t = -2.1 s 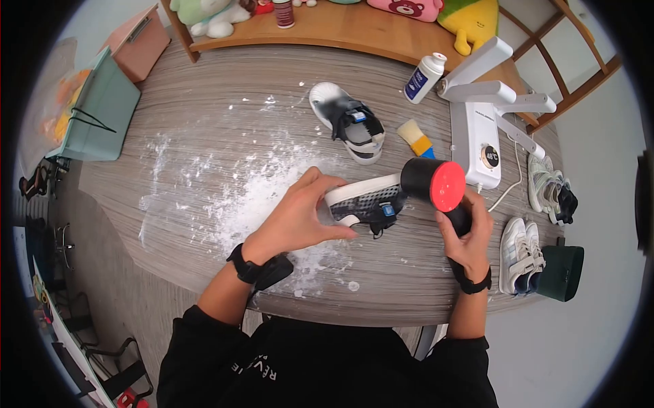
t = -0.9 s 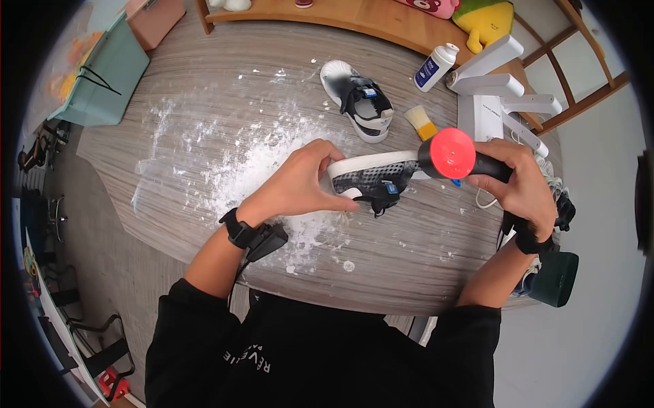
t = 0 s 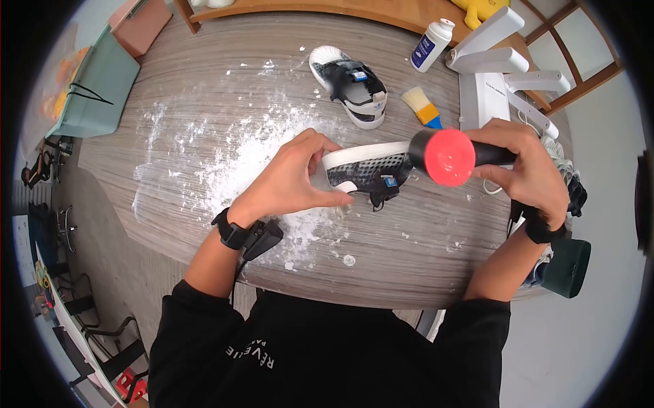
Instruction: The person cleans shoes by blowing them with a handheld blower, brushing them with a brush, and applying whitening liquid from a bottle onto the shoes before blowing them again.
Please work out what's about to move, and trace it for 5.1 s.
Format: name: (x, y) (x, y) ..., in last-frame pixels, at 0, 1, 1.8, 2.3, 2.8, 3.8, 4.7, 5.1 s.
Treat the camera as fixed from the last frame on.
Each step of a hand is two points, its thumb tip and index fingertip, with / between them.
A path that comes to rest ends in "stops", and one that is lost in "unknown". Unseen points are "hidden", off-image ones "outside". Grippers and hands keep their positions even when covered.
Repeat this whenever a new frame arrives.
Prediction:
black and red handheld blower: (453, 156) (350, 181) (416, 187) (479, 149) (442, 145) (464, 139) (480, 139) (471, 117)
black and white sneaker: (370, 171) (381, 197) (363, 167) (381, 164) (373, 169) (377, 162) (390, 160) (384, 147)
left hand: (346, 203)/(338, 156) (343, 199)/(342, 154) (351, 198)/(344, 155) (349, 195)/(346, 154) (347, 191)/(345, 152) (348, 192)/(345, 154) (336, 212)/(374, 150) (354, 177)/(361, 134)
right hand: (478, 176)/(463, 138) (396, 187)/(371, 149) (456, 176)/(439, 149) (499, 161)/(492, 130) (469, 166)/(455, 130) (485, 170)/(476, 150) (500, 171)/(495, 152) (478, 148)/(486, 128)

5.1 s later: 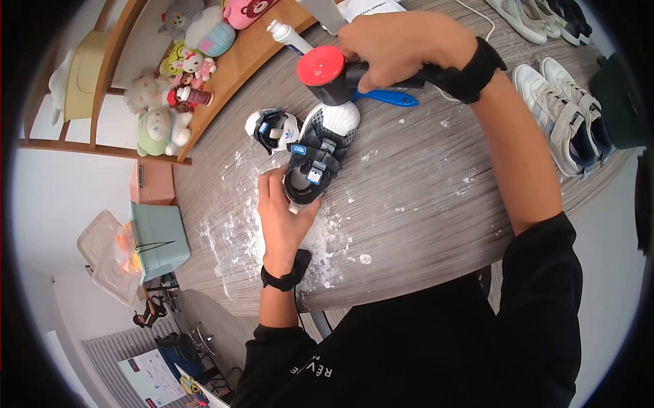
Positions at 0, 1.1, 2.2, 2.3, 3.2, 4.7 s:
black and red handheld blower: (331, 74) (271, 58) (281, 75) (273, 69) (272, 37) (256, 95)
black and white sneaker: (320, 155) (267, 151) (256, 155) (260, 154) (271, 152) (257, 159)
left hand: (318, 193)/(289, 166) (279, 192)/(257, 193) (265, 196)/(244, 194) (270, 197)/(250, 195) (276, 200)/(250, 192) (268, 186)/(266, 187)
right hand: (366, 87)/(361, 62) (310, 83)/(330, 51) (326, 84)/(303, 57) (317, 84)/(294, 55) (303, 43)/(293, 27) (296, 111)/(282, 83)

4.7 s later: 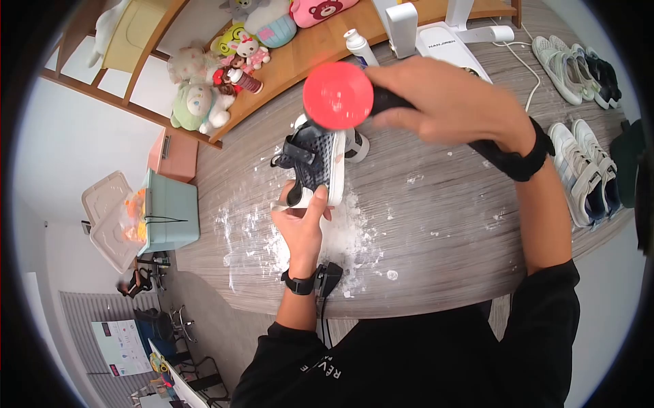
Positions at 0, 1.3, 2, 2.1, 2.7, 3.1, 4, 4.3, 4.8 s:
black and red handheld blower: (346, 97) (357, 108) (326, 156) (336, 138) (361, 105) (353, 94) (343, 171) (356, 143) (386, 108)
black and white sneaker: (316, 158) (327, 159) (331, 196) (332, 192) (329, 165) (328, 159) (317, 139) (311, 158) (323, 156)
left hand: (322, 187)/(318, 187) (328, 193)/(307, 175) (340, 200)/(320, 177) (337, 200)/(317, 177) (332, 197)/(311, 176) (325, 194)/(306, 184) (304, 187)/(315, 191) (302, 187)/(316, 190) (302, 186)/(317, 203)
right hand: (383, 123)/(373, 94) (400, 121)/(383, 88) (370, 162)/(349, 131) (379, 146)/(360, 115) (409, 120)/(382, 84) (397, 109)/(378, 73) (382, 160)/(352, 139) (392, 136)/(362, 111) (428, 112)/(391, 83)

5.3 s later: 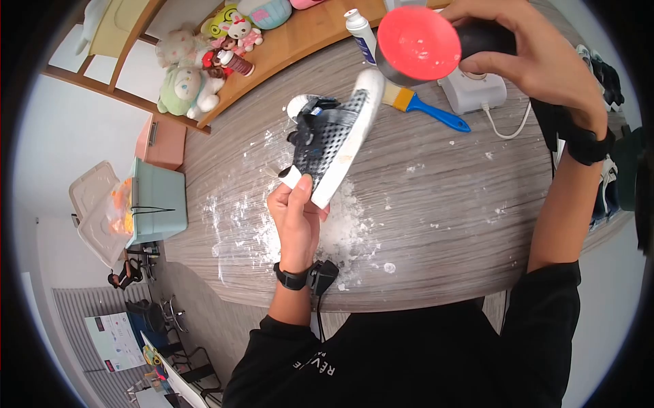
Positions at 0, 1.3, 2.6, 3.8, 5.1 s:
black and red handheld blower: (427, 46) (326, 155) (361, 136) (338, 130) (366, 187)
black and white sneaker: (330, 140) (387, 178) (322, 199) (381, 182) (397, 200)
left hand: (303, 176)/(317, 178) (355, 184)/(339, 164) (344, 198)/(263, 152) (369, 218)/(361, 195) (384, 246)/(396, 226)
right hand: (470, 75)/(444, 29) (369, 159)/(345, 131) (415, 143)/(374, 98) (388, 134)/(372, 102) (399, 181)/(371, 166)

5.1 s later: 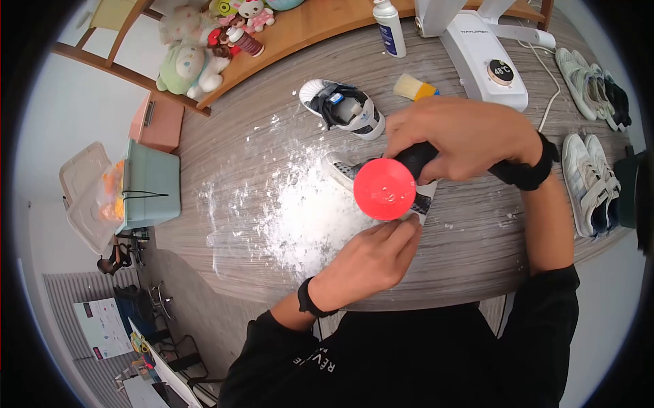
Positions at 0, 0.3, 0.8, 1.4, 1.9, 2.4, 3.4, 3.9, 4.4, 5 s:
black and red handheld blower: (391, 183) (324, 159) (378, 183) (324, 134) (325, 142) (314, 166) (348, 194) (443, 205) (426, 140) (442, 136)
black and white sneaker: (419, 199) (382, 191) (407, 199) (382, 186) (376, 188) (372, 192) (384, 205) (370, 190) (372, 191) (385, 188)
left hand: (402, 245)/(417, 225) (405, 245)/(419, 225) (408, 243)/(420, 225) (414, 244)/(421, 227) (410, 241)/(417, 223) (411, 243)/(420, 222) (302, 212)/(309, 193) (320, 207)/(322, 184) (355, 237)/(349, 212) (350, 245)/(354, 219)
right hand: (426, 180)/(399, 161) (366, 168)/(348, 142) (415, 176)/(386, 154) (358, 154)/(364, 133) (365, 161)/(362, 136) (364, 175)/(344, 150) (394, 190)/(369, 170) (470, 219)/(451, 190) (442, 171)/(443, 140) (452, 171)/(455, 137)

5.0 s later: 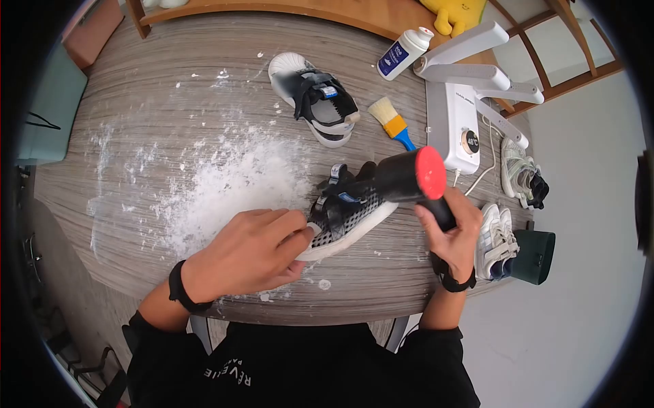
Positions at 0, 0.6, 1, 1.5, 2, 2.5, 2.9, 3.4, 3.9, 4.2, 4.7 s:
black and red handheld blower: (417, 180) (411, 195) (417, 191) (427, 202) (399, 207) (431, 194) (407, 189) (373, 222) (402, 183) (369, 218) (372, 215)
black and white sneaker: (349, 211) (350, 217) (349, 216) (349, 216) (340, 216) (340, 193) (347, 199) (364, 177) (348, 186) (354, 174) (351, 172)
left hand: (291, 261)/(310, 236) (300, 257)/(318, 246) (300, 256)/(316, 244) (299, 254)/(316, 243) (298, 252)/(318, 238) (301, 235)/(304, 208) (307, 224)/(313, 200) (308, 230)/(317, 203) (303, 224)/(309, 199) (300, 222)/(306, 196) (299, 220)/(304, 196)
right hand: (413, 212)/(430, 187) (413, 225)/(430, 193) (413, 222)/(433, 191) (421, 226)/(442, 197) (413, 227)/(430, 198) (428, 221)/(450, 196) (403, 220)/(423, 189) (386, 238)/(395, 205) (402, 211)/(422, 179) (386, 233)/(394, 197) (383, 237)/(393, 204)

